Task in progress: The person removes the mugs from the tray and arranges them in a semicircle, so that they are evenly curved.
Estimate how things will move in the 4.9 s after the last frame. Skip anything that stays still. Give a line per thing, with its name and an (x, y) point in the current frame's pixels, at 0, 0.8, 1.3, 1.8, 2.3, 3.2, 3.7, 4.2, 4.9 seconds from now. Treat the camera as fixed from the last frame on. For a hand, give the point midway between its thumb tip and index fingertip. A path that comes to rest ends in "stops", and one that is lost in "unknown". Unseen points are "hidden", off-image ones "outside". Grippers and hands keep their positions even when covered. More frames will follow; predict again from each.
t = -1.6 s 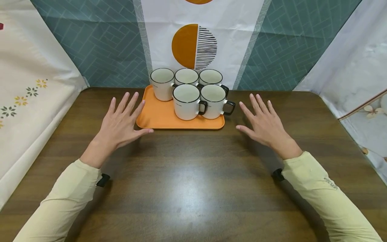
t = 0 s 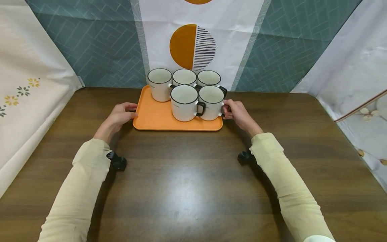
white mug with black handle: (211, 103) (211, 103) (212, 103) (219, 100) (228, 84) (245, 75) (241, 86) stops
right hand: (224, 106) (224, 108) (226, 108) (234, 105) (248, 90) (256, 81) (249, 90) (247, 93) (251, 91)

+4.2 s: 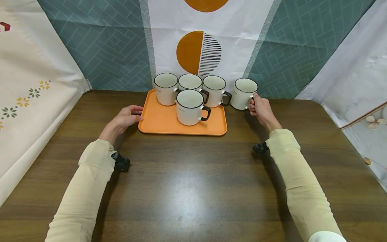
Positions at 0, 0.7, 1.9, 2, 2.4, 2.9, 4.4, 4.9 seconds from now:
white mug with black handle: (190, 108) (190, 108) (190, 108) (190, 108) (190, 108) (190, 108) (195, 105) (213, 86)
right hand: (252, 98) (255, 96) (218, 101) (213, 103) (203, 106) (199, 110) (210, 109) (231, 91)

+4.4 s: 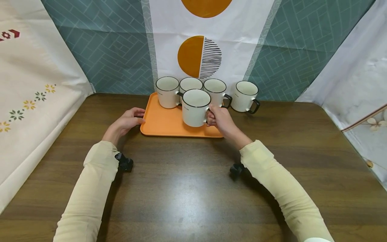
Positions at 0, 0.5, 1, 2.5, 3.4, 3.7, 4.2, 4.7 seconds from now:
white mug with black handle: (196, 108) (213, 89) (244, 71) (273, 99) (268, 103) stops
right hand: (210, 111) (231, 93) (262, 74) (285, 103) (276, 110) (275, 110) (278, 108) (286, 96)

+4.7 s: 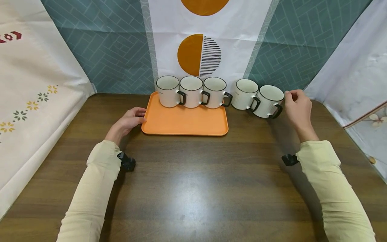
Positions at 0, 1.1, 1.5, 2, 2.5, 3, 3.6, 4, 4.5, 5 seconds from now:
white mug with black handle: (214, 92) (214, 92) (214, 92) (214, 92) (216, 91) (223, 84) (251, 70) (277, 71) (310, 82) (311, 96)
right hand: (286, 93) (226, 95) (219, 96) (220, 96) (222, 95) (233, 87) (267, 73) (296, 74) (331, 86) (330, 101)

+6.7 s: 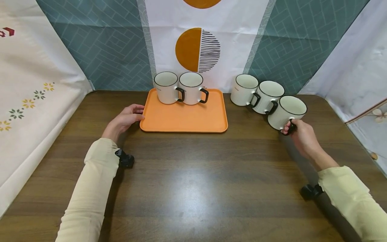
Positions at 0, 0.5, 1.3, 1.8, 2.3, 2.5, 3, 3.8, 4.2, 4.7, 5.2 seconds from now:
white mug with black handle: (191, 88) (191, 88) (191, 88) (191, 88) (191, 88) (191, 88) (191, 88) (191, 88) (194, 90) (200, 94) (214, 87)
right hand: (289, 122) (283, 122) (294, 107) (264, 93) (225, 96) (217, 95) (205, 88) (198, 93) (202, 94) (210, 97) (228, 90)

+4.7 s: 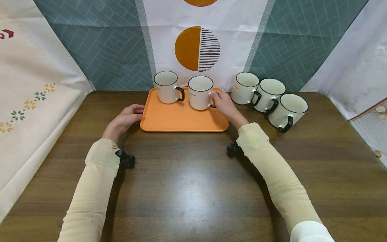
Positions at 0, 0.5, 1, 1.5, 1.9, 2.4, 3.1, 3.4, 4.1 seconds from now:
white mug with black handle: (200, 93) (214, 86) (252, 84) (283, 94) (309, 103) (322, 122) (306, 134) (303, 136) (292, 135)
right hand: (210, 96) (228, 89) (271, 89) (310, 102) (338, 112) (353, 132) (331, 146) (323, 152) (292, 156)

